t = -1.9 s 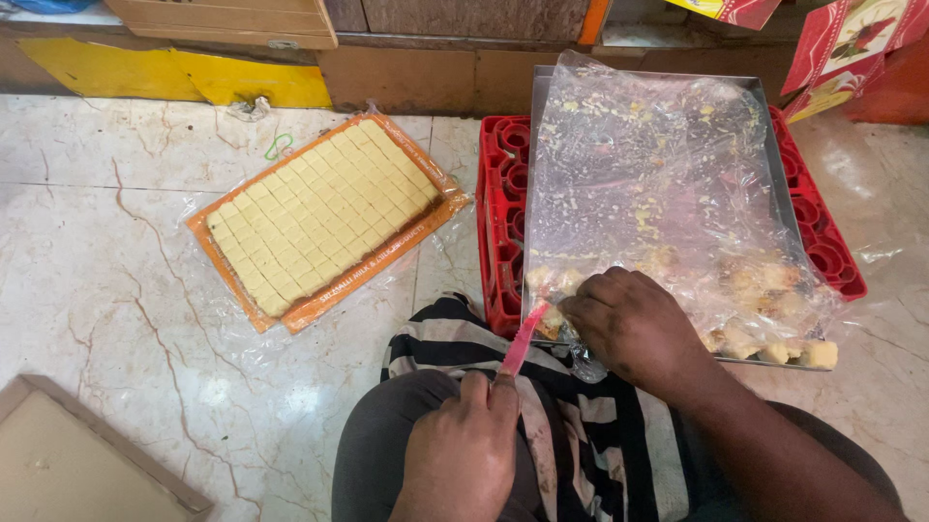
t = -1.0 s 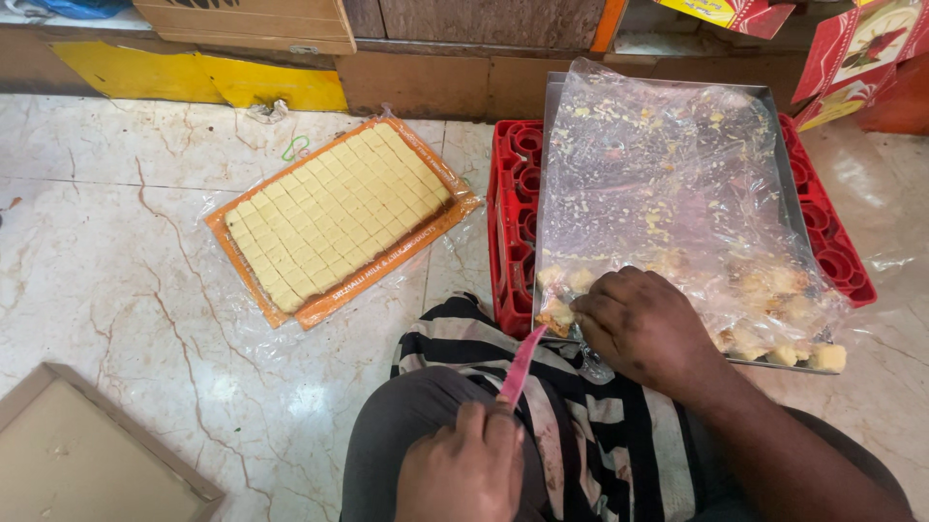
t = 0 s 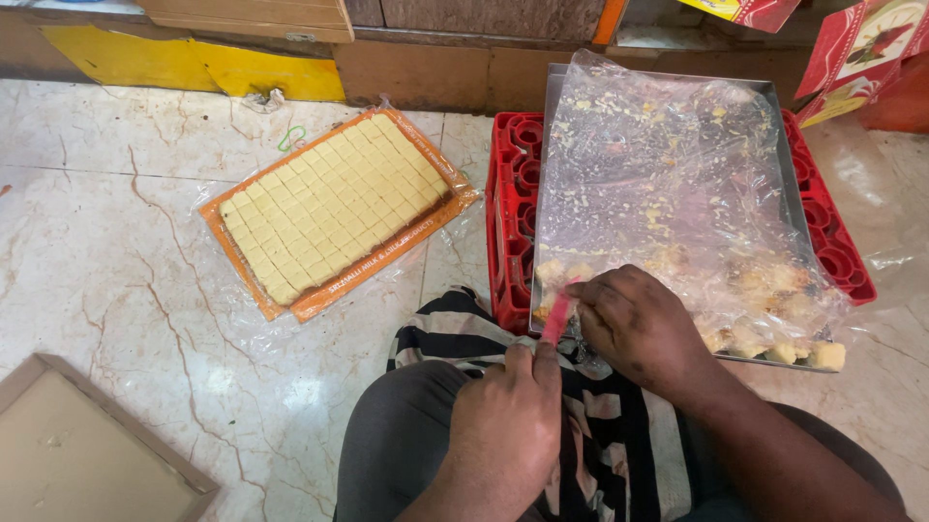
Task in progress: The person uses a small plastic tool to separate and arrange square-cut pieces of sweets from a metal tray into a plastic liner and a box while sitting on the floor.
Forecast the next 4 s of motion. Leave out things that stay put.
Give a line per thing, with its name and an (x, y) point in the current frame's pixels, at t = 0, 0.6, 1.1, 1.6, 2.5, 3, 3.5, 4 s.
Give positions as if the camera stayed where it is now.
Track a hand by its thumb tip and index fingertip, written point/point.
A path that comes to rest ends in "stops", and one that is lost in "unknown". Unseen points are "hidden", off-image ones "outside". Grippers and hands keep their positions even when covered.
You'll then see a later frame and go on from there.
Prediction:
pink plastic knife: (553, 329) (547, 311) (546, 313) (453, 365) (505, 347) (507, 346) (540, 313) (540, 299)
left hand: (545, 397)/(541, 343) (541, 373)/(534, 349) (538, 367)/(531, 352) (460, 423)/(444, 382) (503, 408)/(486, 375) (501, 411)/(489, 385) (525, 377)/(521, 354) (528, 357)/(525, 323)
right hand: (582, 314)/(573, 291) (566, 321)/(573, 292) (571, 315)/(572, 296) (573, 317)/(578, 303) (573, 310)/(579, 305) (575, 304)/(581, 300) (571, 332)/(575, 309) (551, 322)/(566, 289)

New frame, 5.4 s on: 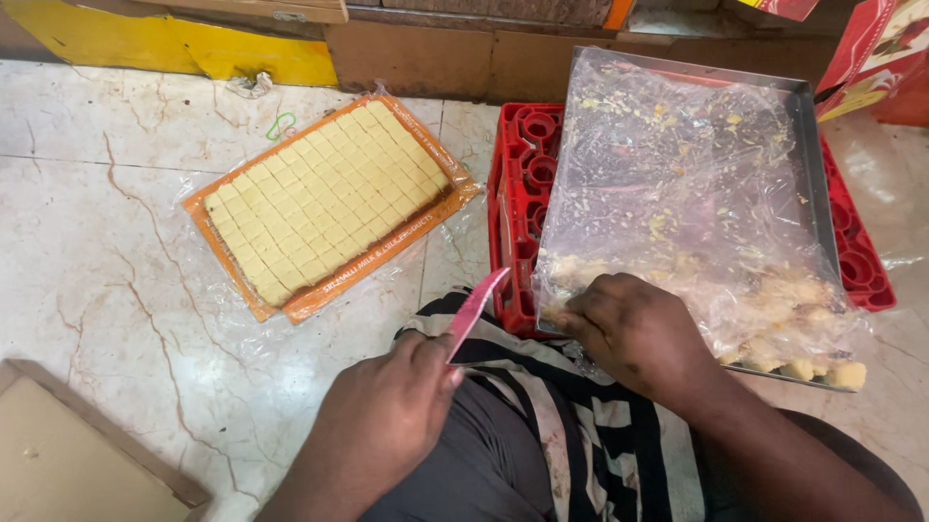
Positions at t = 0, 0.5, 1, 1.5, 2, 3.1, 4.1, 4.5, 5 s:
pink plastic knife: (462, 325) (524, 303) (538, 270) (429, 248) (473, 288) (504, 307) (528, 249) (528, 244) (533, 252)
left hand: (451, 378)/(441, 343) (512, 354)/(497, 332) (524, 320)/(515, 297) (421, 287)/(421, 259) (456, 333)/(455, 305) (488, 359)/(490, 323) (531, 301)/(513, 243) (543, 268)/(526, 256) (531, 264)/(537, 254)
right hand: (567, 322)/(577, 312) (567, 330)/(567, 306) (551, 313)/(557, 297) (571, 291)/(571, 275) (551, 303)/(559, 298) (574, 283)/(584, 274) (543, 331)/(575, 241) (536, 289)/(567, 227) (553, 285)/(565, 264)

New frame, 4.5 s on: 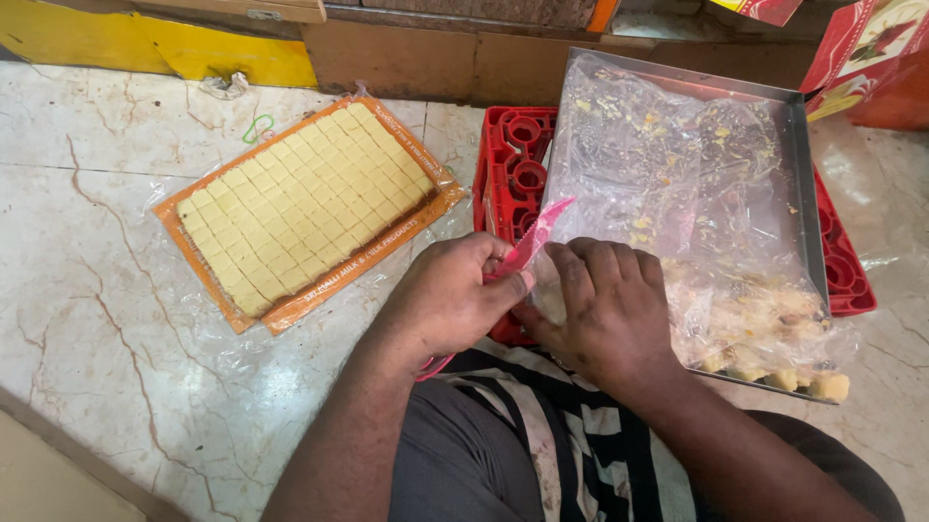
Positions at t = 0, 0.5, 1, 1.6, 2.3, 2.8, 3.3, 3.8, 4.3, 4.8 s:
pink plastic knife: (515, 258) (521, 264) (522, 255) (478, 283) (480, 235) (500, 169) (566, 98) (541, 212) (523, 216) (537, 209)
clear plastic sheet with crumbs: (674, 226) (671, 226) (675, 228) (658, 244) (655, 247) (645, 240) (690, 204) (706, 191) (710, 205) (702, 210)
left hand: (531, 283)/(513, 270) (519, 278)/(524, 267) (520, 267)/(506, 288) (465, 287)/(459, 309) (491, 240)/(485, 255) (531, 185)/(520, 181) (590, 111)/(564, 116) (572, 247)/(548, 222) (535, 232)/(484, 220) (574, 246)/(548, 220)
right hand: (524, 303)/(555, 241) (542, 299)/(553, 278) (569, 309)/(575, 283) (635, 328)/(644, 297) (618, 383)/(611, 348) (718, 194)/(746, 180) (841, 186)/(876, 167) (635, 265)/(630, 249) (749, 176)/(756, 172) (657, 304)/(657, 285)

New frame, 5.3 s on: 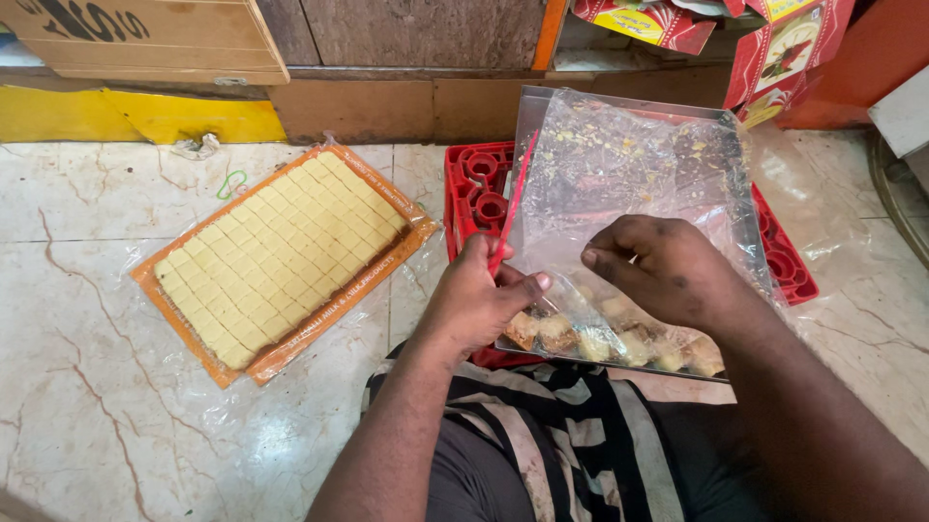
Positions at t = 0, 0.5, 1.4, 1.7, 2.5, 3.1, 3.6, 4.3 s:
pink plastic knife: (502, 242) (522, 264) (498, 288) (495, 291) (505, 266) (476, 261) (428, 258) (490, 264)
clear plastic sheet with crumbs: (636, 231) (632, 237) (647, 243) (644, 243) (644, 242) (634, 250) (651, 248) (641, 250)
left hand: (538, 280)/(506, 255) (533, 309)/(507, 276) (503, 317)/(468, 309) (505, 320)/(473, 306) (493, 281)/(473, 279) (463, 263)/(439, 275) (413, 269)/(390, 282) (482, 266)/(459, 273)
right hand: (588, 260)/(592, 256) (654, 154)/(664, 160) (577, 371)/(581, 323) (537, 372)/(537, 298) (531, 330)/(524, 316) (538, 355)/(557, 341) (567, 369)/(582, 352) (550, 371)/(578, 364)

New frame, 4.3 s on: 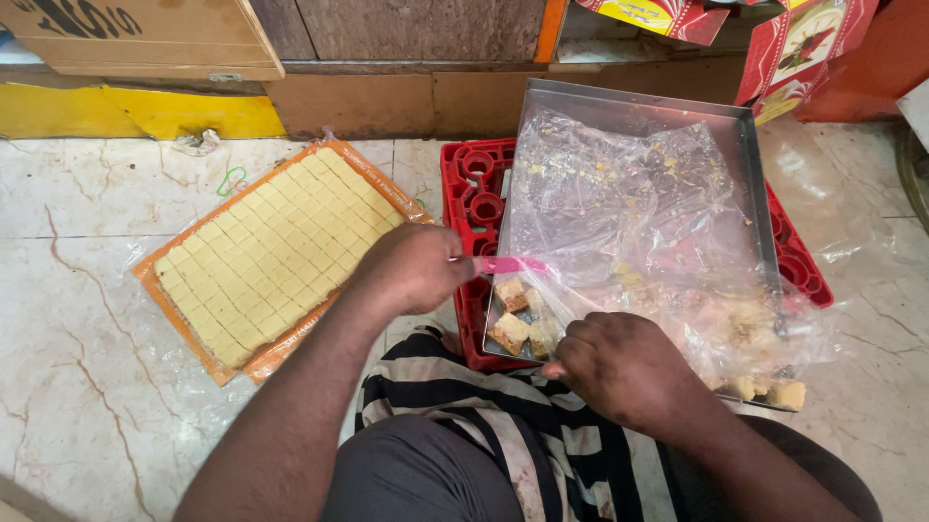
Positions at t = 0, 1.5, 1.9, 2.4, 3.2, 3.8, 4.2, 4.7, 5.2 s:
pink plastic knife: (488, 265) (393, 207) (488, 306) (502, 254) (499, 248) (513, 248) (518, 242) (523, 250) (431, 167)
left hand: (479, 268)/(456, 274) (379, 211)/(358, 234) (483, 309)/(457, 316) (492, 260)/(469, 266) (498, 262)/(484, 259) (511, 257)/(487, 266) (518, 245)/(492, 260) (524, 256)/(493, 271) (433, 166)/(412, 187)
right hand: (547, 377)/(576, 369) (571, 409)/(601, 395) (568, 338)/(593, 293) (559, 327)/(571, 318) (506, 325)/(561, 301) (552, 293)/(571, 298) (521, 299)/(578, 291) (553, 276)/(575, 280) (580, 289)/(601, 296)

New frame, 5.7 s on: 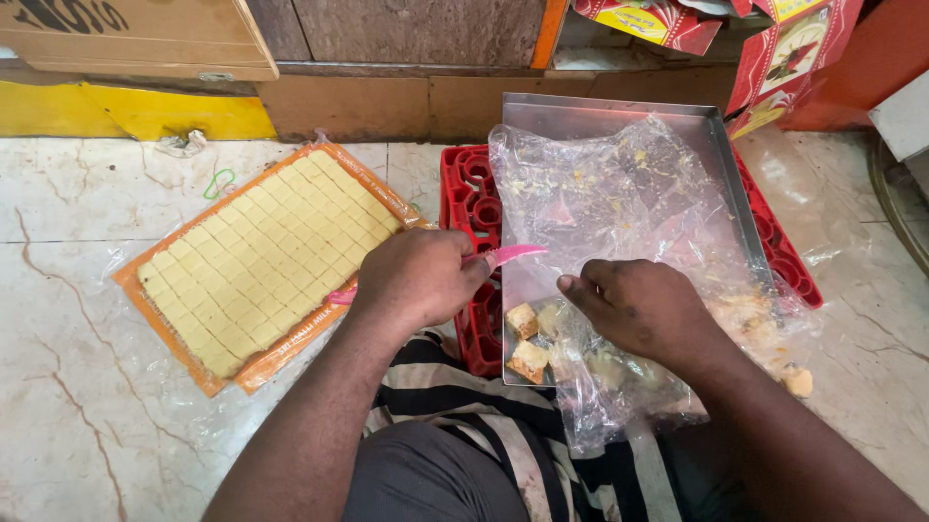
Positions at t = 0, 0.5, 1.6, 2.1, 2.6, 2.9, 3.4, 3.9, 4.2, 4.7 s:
pink plastic knife: (489, 258) (481, 273) (548, 173) (530, 196) (511, 220) (479, 261) (508, 277) (486, 268) (331, 195) (453, 266)
clear plastic sheet with crumbs: (633, 270) (633, 263) (721, 248) (743, 284) (730, 268) (666, 263) (631, 277) (627, 284) (628, 276) (623, 278)
left hand: (489, 266)/(458, 274) (485, 279)/(453, 286) (549, 182)/(532, 184) unknown
right hand: (564, 287)/(590, 301) (566, 262)/(579, 270) (723, 250)/(726, 232) (709, 263)/(711, 243) (654, 301)/(654, 278) (587, 341)/(588, 309) (544, 312)/(557, 308) (570, 330)/(578, 321) (570, 327)/(590, 320) (530, 260)/(549, 257)

